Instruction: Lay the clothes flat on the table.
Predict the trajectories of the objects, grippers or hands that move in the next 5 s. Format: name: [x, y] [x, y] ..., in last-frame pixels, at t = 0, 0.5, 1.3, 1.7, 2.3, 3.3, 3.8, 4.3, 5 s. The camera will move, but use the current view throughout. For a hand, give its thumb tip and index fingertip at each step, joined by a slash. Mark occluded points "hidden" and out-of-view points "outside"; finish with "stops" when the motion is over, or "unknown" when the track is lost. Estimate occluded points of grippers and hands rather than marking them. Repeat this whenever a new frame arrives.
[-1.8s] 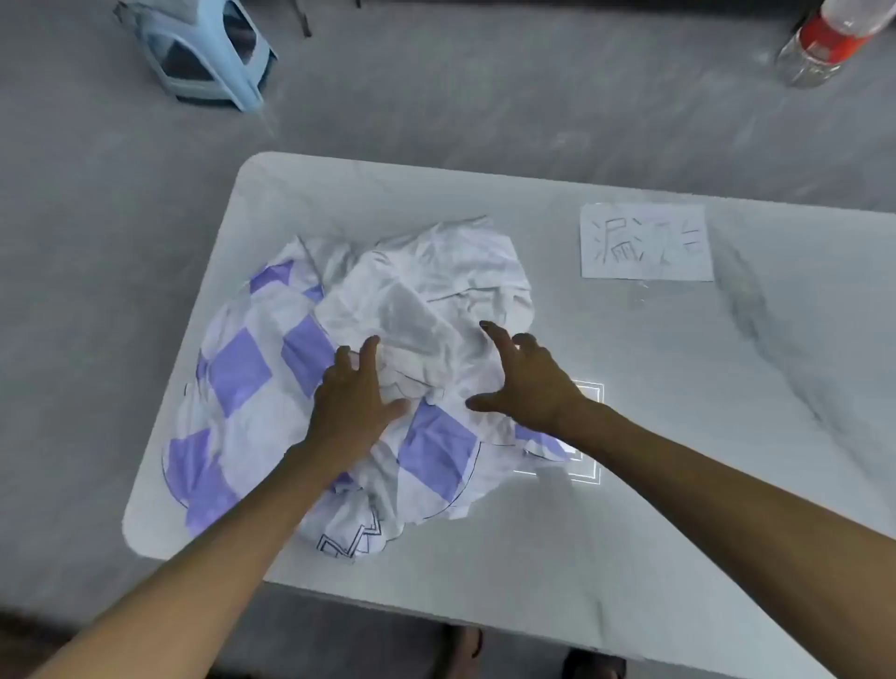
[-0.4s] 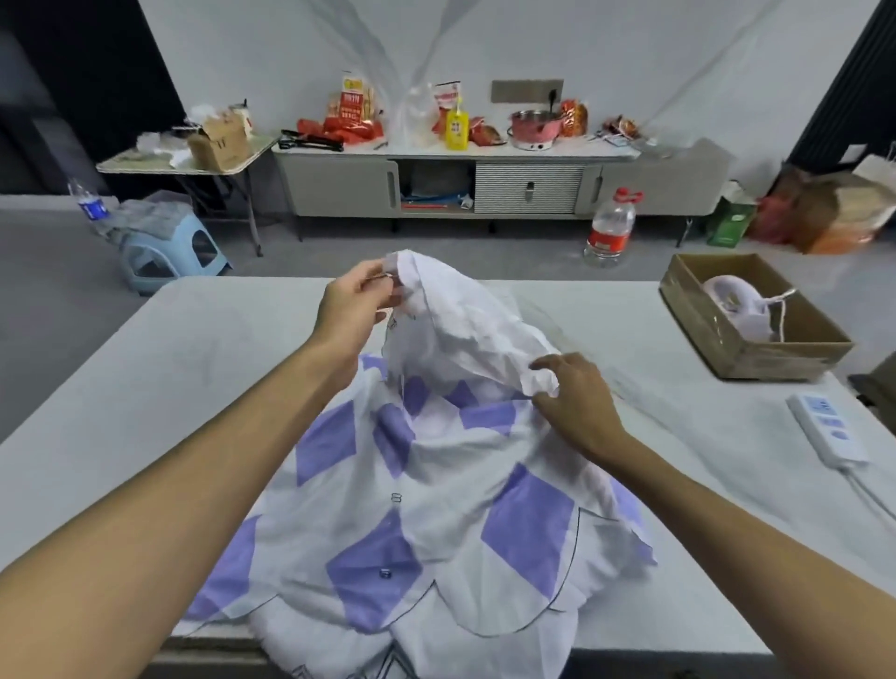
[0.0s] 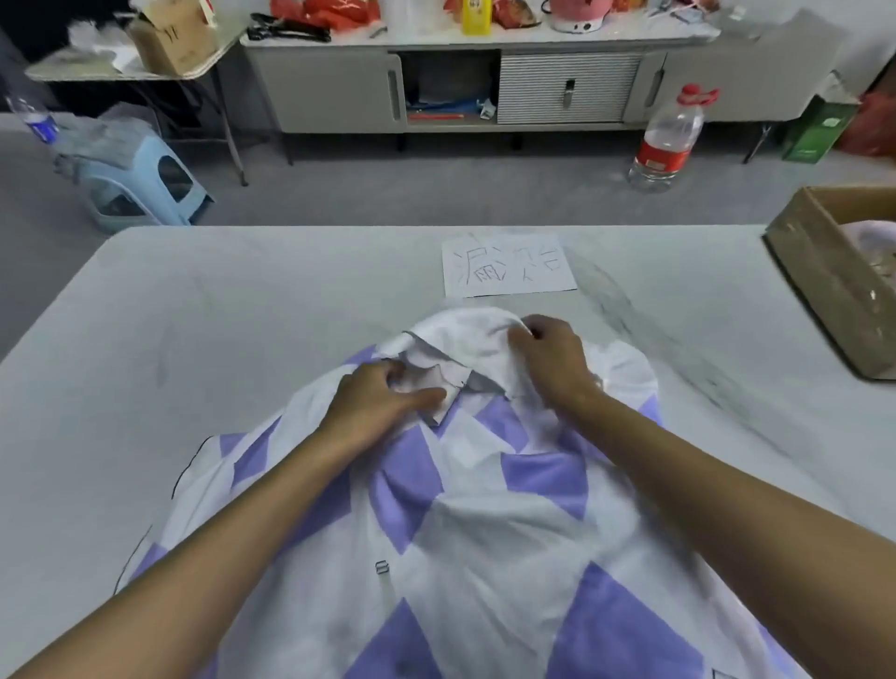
white dress with purple diamonds: [462, 518] [428, 328] [320, 276] [418, 473] [433, 373] hidden hidden hidden hidden
left hand: [448, 390]/[416, 368] [404, 98]/[409, 111] [119, 226]/[84, 156] [417, 375]/[375, 352] [300, 132]/[313, 162] unknown
right hand: [522, 333]/[527, 353] [557, 145]/[572, 187] [636, 193]/[600, 196] [547, 385]/[529, 361] [604, 278]/[615, 271] unknown

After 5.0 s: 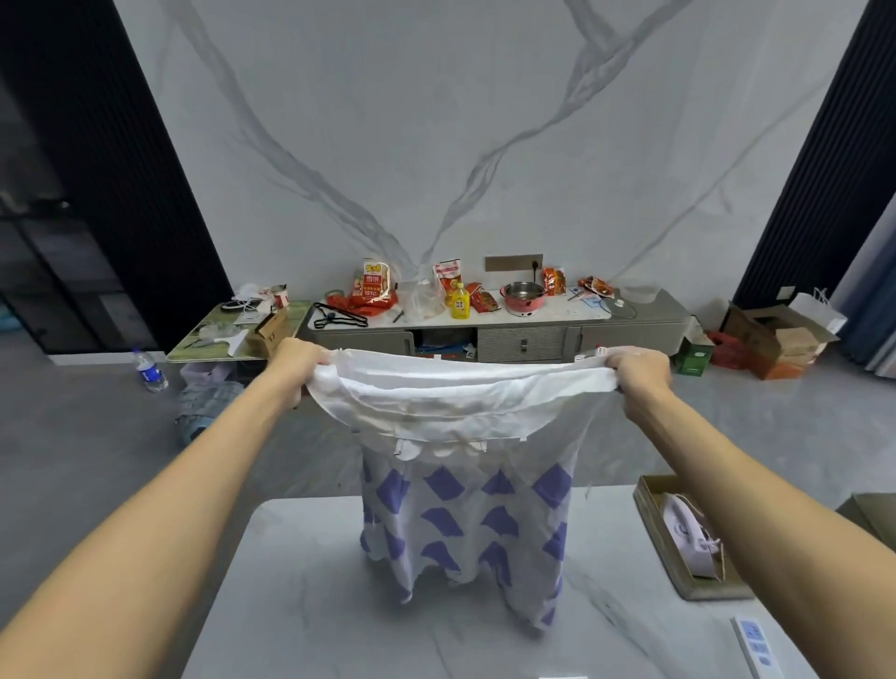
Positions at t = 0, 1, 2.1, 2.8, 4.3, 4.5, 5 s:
white dress with purple diamonds: [469, 483] [518, 493] [473, 458] [552, 581] [514, 593] [507, 598] [503, 609]
left hand: [325, 369]/[335, 365] [360, 449]/[374, 425] [335, 336]/[334, 309] [360, 404]/[355, 427] [427, 497]/[430, 497] [435, 497]/[416, 492] [451, 566]/[440, 582]
right hand: [607, 372]/[600, 356] [569, 313]/[555, 287] [601, 328]/[609, 288] [714, 439]/[730, 401] [575, 502]/[568, 497] [546, 503]/[556, 489] [547, 555]/[565, 549]

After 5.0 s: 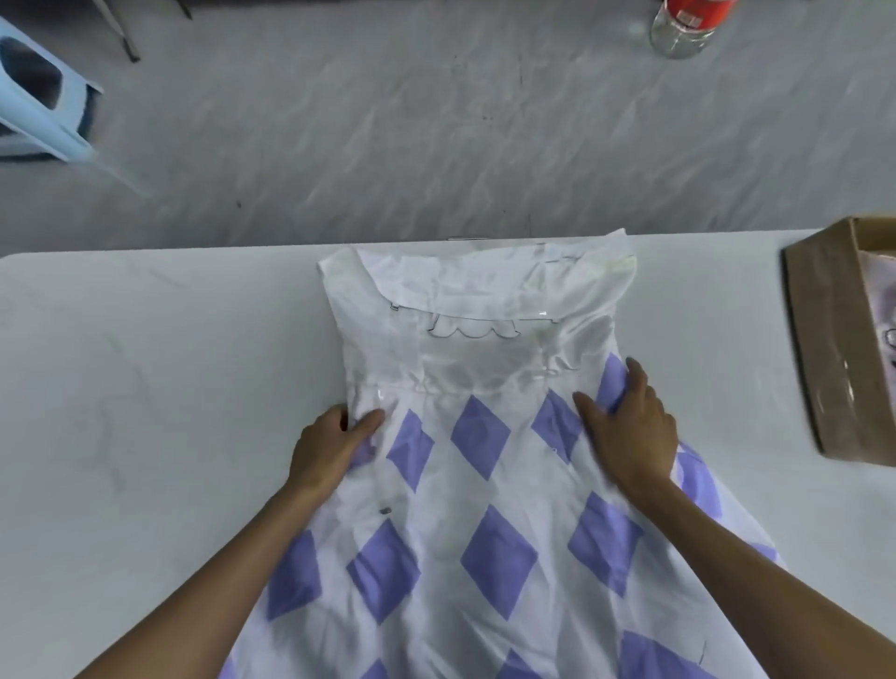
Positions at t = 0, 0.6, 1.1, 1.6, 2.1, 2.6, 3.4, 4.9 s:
white dress with purple diamonds: [483, 490] [460, 513] [450, 536] [522, 521] [548, 466] [549, 513] [494, 493] [455, 503]
left hand: [382, 409]/[365, 426] [336, 429]/[329, 425] [315, 629]/[293, 616] [491, 621]/[505, 601] [327, 531]/[235, 536] [299, 664]/[294, 663] [281, 610]/[280, 617] [231, 642]/[250, 667]
right hand: [585, 390]/[624, 373] [546, 383]/[547, 332] [523, 578]/[563, 505] [702, 455]/[700, 436] [516, 621]/[487, 558] [416, 639]/[420, 597] [312, 438]/[312, 450] [399, 648]/[413, 569]

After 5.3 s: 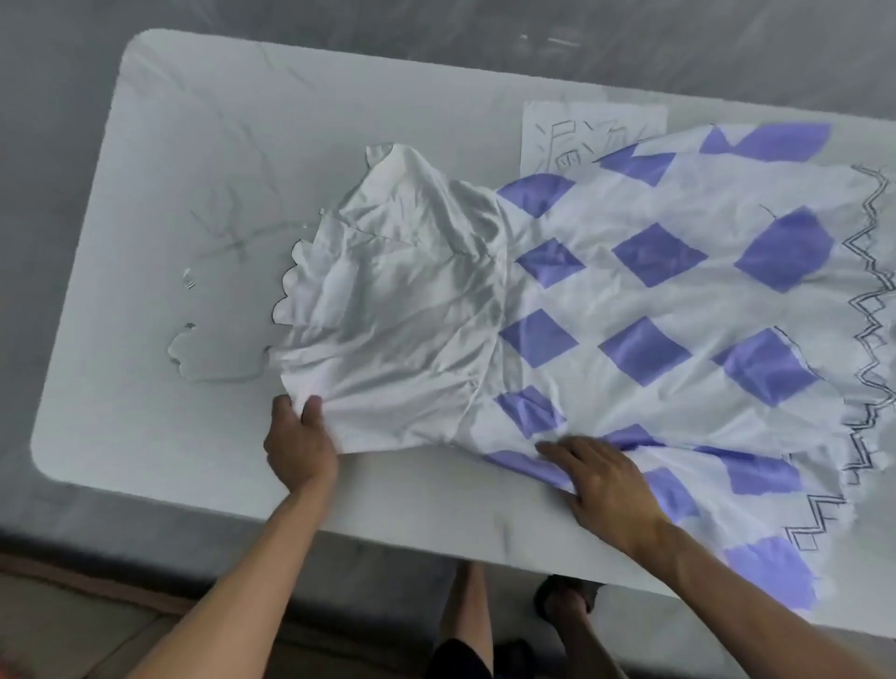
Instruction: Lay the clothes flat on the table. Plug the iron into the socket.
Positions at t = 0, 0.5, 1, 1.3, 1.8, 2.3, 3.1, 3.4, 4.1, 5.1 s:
white dress with purple diamonds: [602, 329] [585, 335] [614, 351] [616, 359] [609, 367] [602, 357] [598, 335] stops
left hand: [309, 406]/[297, 414] [461, 423]/[455, 425] [495, 446]/[483, 445] [509, 463]/[466, 437] [493, 304]/[501, 267] [469, 216]/[459, 209] [609, 440]/[598, 369] [593, 476]/[628, 393] outside outside
right hand: [575, 491]/[546, 448] [758, 525]/[821, 558] [847, 582]/[854, 567] [801, 514]/[815, 508] [780, 377]/[783, 345] [749, 196]/[749, 188] [704, 453]/[711, 408] [698, 551]/[702, 468] outside outside

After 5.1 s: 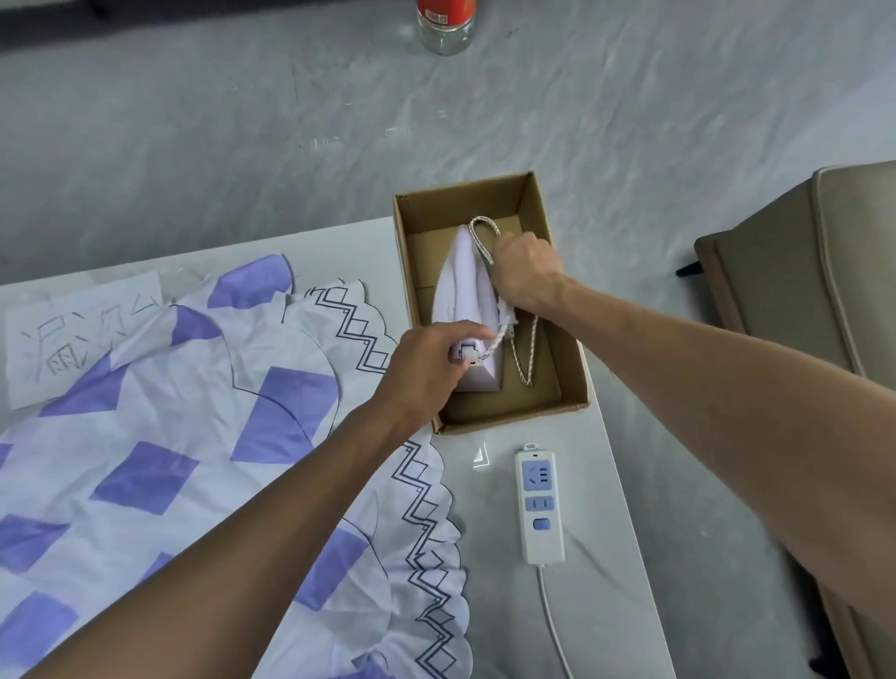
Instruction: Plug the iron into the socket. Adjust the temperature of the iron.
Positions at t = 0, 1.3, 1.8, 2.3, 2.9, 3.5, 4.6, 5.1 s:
pale lilac electric iron: [466, 301] [466, 301] [466, 301] [466, 301] [466, 301] [466, 301] [462, 314] [415, 250]
iron's plug on braided cord: [515, 280] [613, 474] [591, 490] [560, 473] [546, 474] stops
left hand: [459, 362]/[489, 330] [544, 480]/[541, 461] [548, 531]/[536, 453] [522, 498]/[529, 457] [523, 499]/[524, 454] [526, 502]/[523, 457] [435, 383]/[413, 342] [327, 290]/[368, 292]
right hand: [511, 257]/[505, 252] [621, 484]/[612, 457] [612, 488]/[576, 479] [578, 469]/[563, 455] [568, 468]/[553, 464] [565, 476]/[545, 458] [451, 303]/[460, 299] [429, 198]/[412, 229]

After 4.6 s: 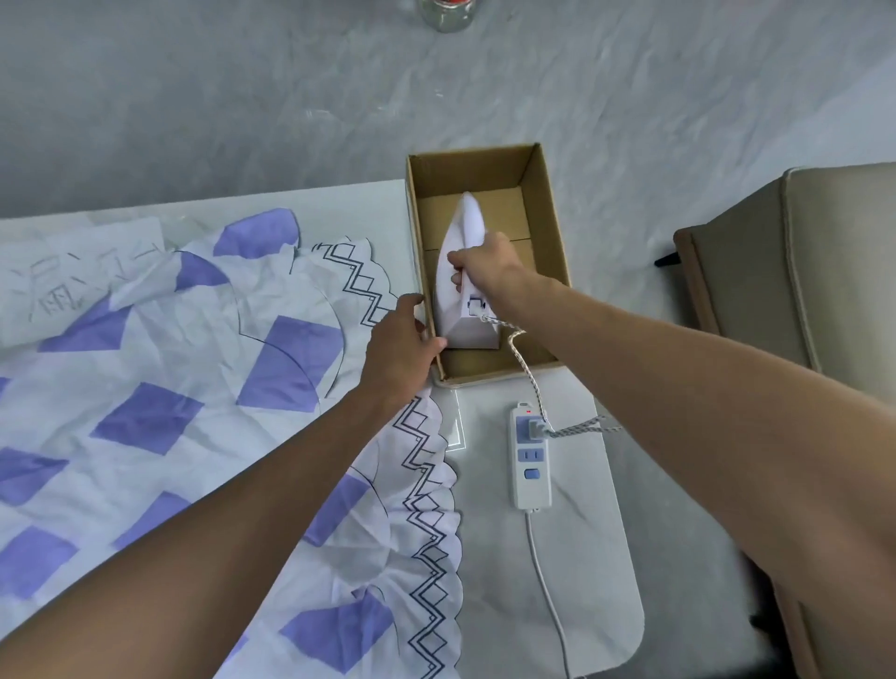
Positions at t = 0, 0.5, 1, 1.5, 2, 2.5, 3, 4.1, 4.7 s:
pale lilac electric iron: [466, 274] [454, 186] [183, 387] [158, 464] [247, 411] [242, 400] [241, 407] [235, 407] [221, 407]
left hand: [441, 335]/[420, 297] [374, 213]/[404, 223] [58, 422]/[45, 419] [65, 415]/[89, 361] [148, 386]/[151, 358] [141, 383]/[139, 352] [139, 386]/[140, 353] [130, 391]/[130, 363] [122, 392]/[119, 364]
right hand: [458, 262]/[465, 259] [478, 129]/[454, 161] [157, 360]/[153, 369] [62, 442]/[115, 443] [229, 477]/[194, 429] [245, 448]/[212, 410] [220, 442]/[217, 410] [252, 460]/[212, 397] [215, 451]/[190, 413]

